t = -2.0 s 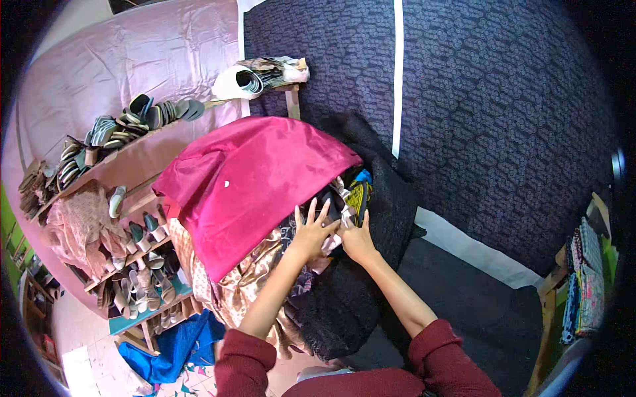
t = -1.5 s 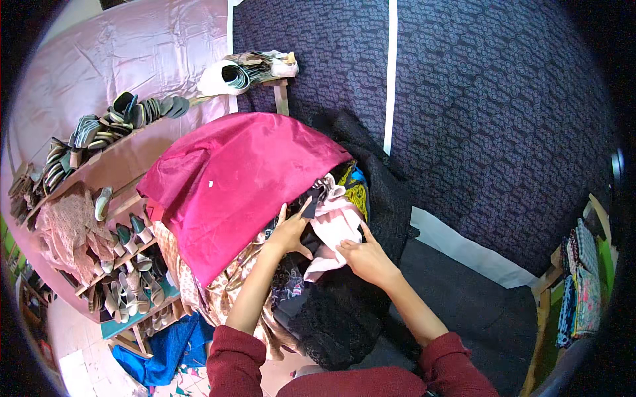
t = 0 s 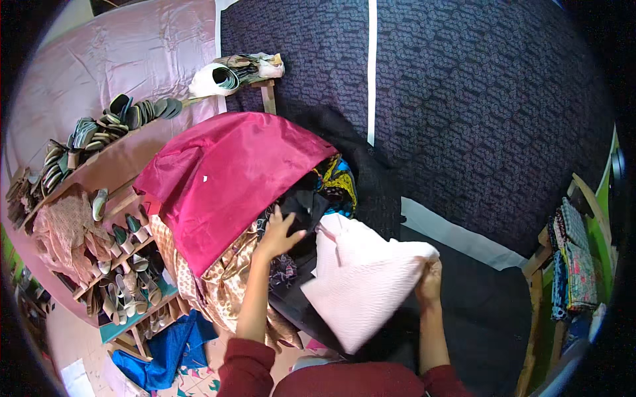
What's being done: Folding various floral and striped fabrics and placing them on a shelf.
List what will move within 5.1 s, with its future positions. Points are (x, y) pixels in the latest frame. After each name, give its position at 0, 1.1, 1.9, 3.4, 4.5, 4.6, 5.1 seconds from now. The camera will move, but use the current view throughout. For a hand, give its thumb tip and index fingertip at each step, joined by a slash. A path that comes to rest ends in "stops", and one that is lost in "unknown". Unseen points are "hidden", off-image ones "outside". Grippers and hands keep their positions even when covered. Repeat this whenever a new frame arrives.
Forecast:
pale pink striped fabric: (360, 273) (236, 311) (291, 340) (328, 344) outside outside outside
left hand: (301, 240)/(295, 212) (237, 343)/(226, 329) (260, 330)/(261, 317) (292, 304)/(301, 291) (378, 392)/(399, 390) (377, 382)/(394, 379) (382, 373)/(405, 375)
right hand: (423, 258)/(409, 251) (288, 312)/(284, 289) outside/(344, 388) (364, 389)/(367, 381) outside outside outside

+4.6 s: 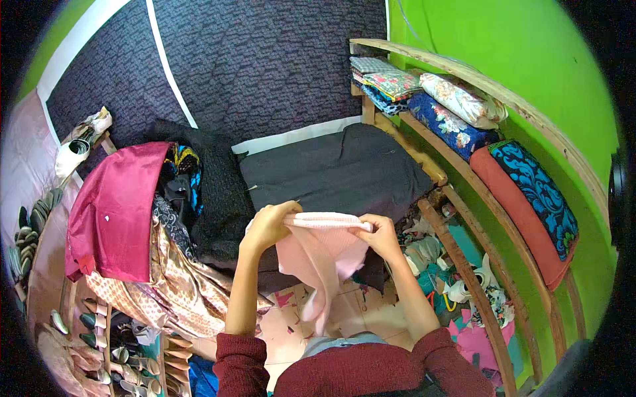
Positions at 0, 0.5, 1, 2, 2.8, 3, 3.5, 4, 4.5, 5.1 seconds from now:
pale pink striped fabric: (320, 254) (358, 242) (362, 227) (341, 237) (320, 253) (307, 262) (277, 288) (273, 306) (269, 315) (259, 342)
left hand: (292, 225)/(299, 214) (289, 219)/(301, 206) (295, 219)/(296, 217) (220, 204)/(230, 210) (184, 311)/(178, 305) (191, 310)/(185, 309) (147, 306)/(146, 304) (143, 316)/(144, 316) (135, 312)/(139, 310) (112, 328)/(111, 322)
right hand: (348, 231)/(353, 225) (397, 195)/(397, 187) (399, 183)/(401, 173) (422, 172)/(424, 170) (428, 133)/(427, 133) (422, 137)/(421, 135) (422, 172)/(422, 168) (425, 200)/(427, 198) (434, 199)/(433, 197) (454, 216)/(452, 215)

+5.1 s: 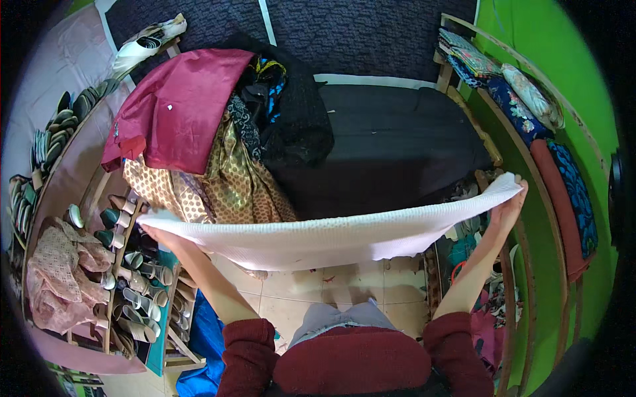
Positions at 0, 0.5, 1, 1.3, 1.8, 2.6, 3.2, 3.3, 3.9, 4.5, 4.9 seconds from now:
pale pink striped fabric: (336, 240) (347, 242) (352, 216) (341, 200) (334, 191) (384, 187) (402, 185) (397, 184) (408, 153) (398, 99) (384, 102)
left hand: (142, 217)/(142, 212) (337, 154)/(340, 156) (347, 157)/(343, 168) (320, 134)/(321, 141) (271, 97)/(277, 110) (292, 120)/(293, 127) (325, 121)/(318, 132) (327, 119)/(323, 128) (334, 90)/(338, 96) (346, 36)/(347, 35) (346, 48)/(343, 41)
right hand: (515, 182)/(513, 180) (348, 163)/(345, 160) (361, 167)/(366, 153) (373, 224)/(376, 212) (400, 214)/(402, 202) (476, 169)/(476, 167) (481, 162)/(484, 165) (476, 160)/(481, 158) (476, 121)/(478, 116) (432, 65)/(439, 47) (406, 61)/(409, 45)

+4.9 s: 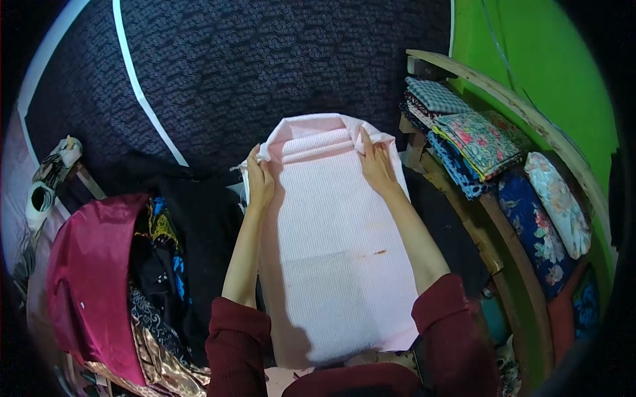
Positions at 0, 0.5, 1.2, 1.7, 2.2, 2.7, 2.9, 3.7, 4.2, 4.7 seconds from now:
pale pink striped fabric: (334, 243) (332, 266) (343, 274) (344, 283) (345, 284) (348, 306) (351, 313) (354, 345) (346, 296) (331, 251)
left hand: (263, 160)/(259, 146) (272, 192)/(261, 183) (273, 310)/(269, 306) (291, 361)/(279, 365) (305, 356)/(275, 352) (307, 372)/(298, 364) (307, 377)/(290, 363) outside (275, 341)/(271, 315) (270, 219)/(271, 239)
right hand: (361, 154)/(363, 127) (364, 191)/(368, 165) (415, 267)/(411, 259) (424, 317)/(424, 313) (408, 327)/(423, 313) (417, 341)/(420, 324) (421, 343)/(434, 321) (454, 358)/(449, 357) (447, 310)/(444, 288) (392, 203)/(400, 209)

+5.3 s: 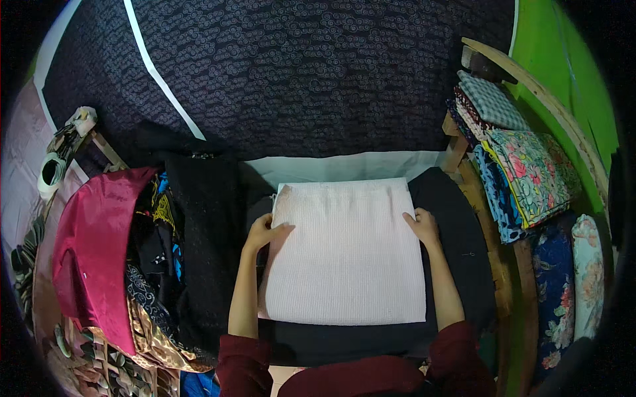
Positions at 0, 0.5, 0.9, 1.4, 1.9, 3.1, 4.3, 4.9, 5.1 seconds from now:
pale pink striped fabric: (344, 253) (347, 248) (347, 246) (341, 249) (343, 292) (344, 304) (348, 289) (344, 292) (345, 312)
left hand: (284, 224)/(278, 222) (280, 200)/(275, 204) (291, 253)/(281, 228) (290, 312)/(304, 293) (272, 352)/(297, 338) (262, 277)/(257, 275) (269, 257)/(259, 248) (275, 328)/(292, 312) (282, 349)/(299, 334)
right hand: (404, 216)/(413, 222) (405, 195)/(411, 199) (400, 232)/(408, 207) (406, 307)/(386, 290) (430, 344)/(410, 328) (443, 278)/(443, 269) (430, 282)/(435, 275) (424, 299)/(432, 288) (428, 316)/(436, 305)

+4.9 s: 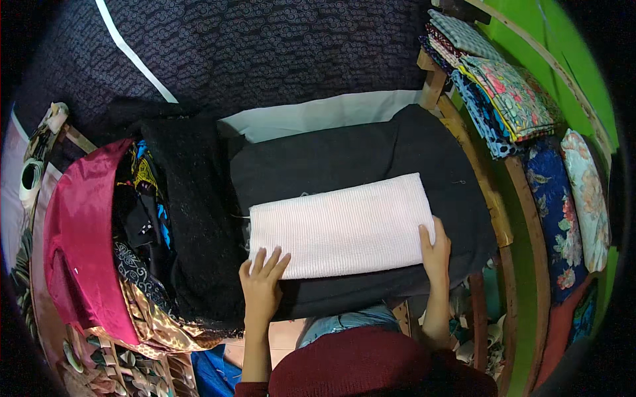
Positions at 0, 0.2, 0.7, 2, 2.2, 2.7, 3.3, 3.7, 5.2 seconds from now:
pale pink striped fabric: (340, 228) (344, 251) (345, 253) (347, 247) (347, 247) (347, 247) (354, 244) (361, 229) (350, 142)
left hand: (274, 279)/(289, 258) (285, 301)/(301, 281) (288, 257)/(282, 236) (331, 253)/(305, 218) (336, 253)/(309, 217) unknown
right hand: (423, 227)/(429, 216) (430, 245)/(436, 234) (430, 233)/(438, 227) (360, 228)/(364, 204) (378, 216)/(395, 194) (414, 232)/(427, 212) (418, 236)/(419, 224) (418, 215)/(415, 188) (379, 170)/(375, 143)

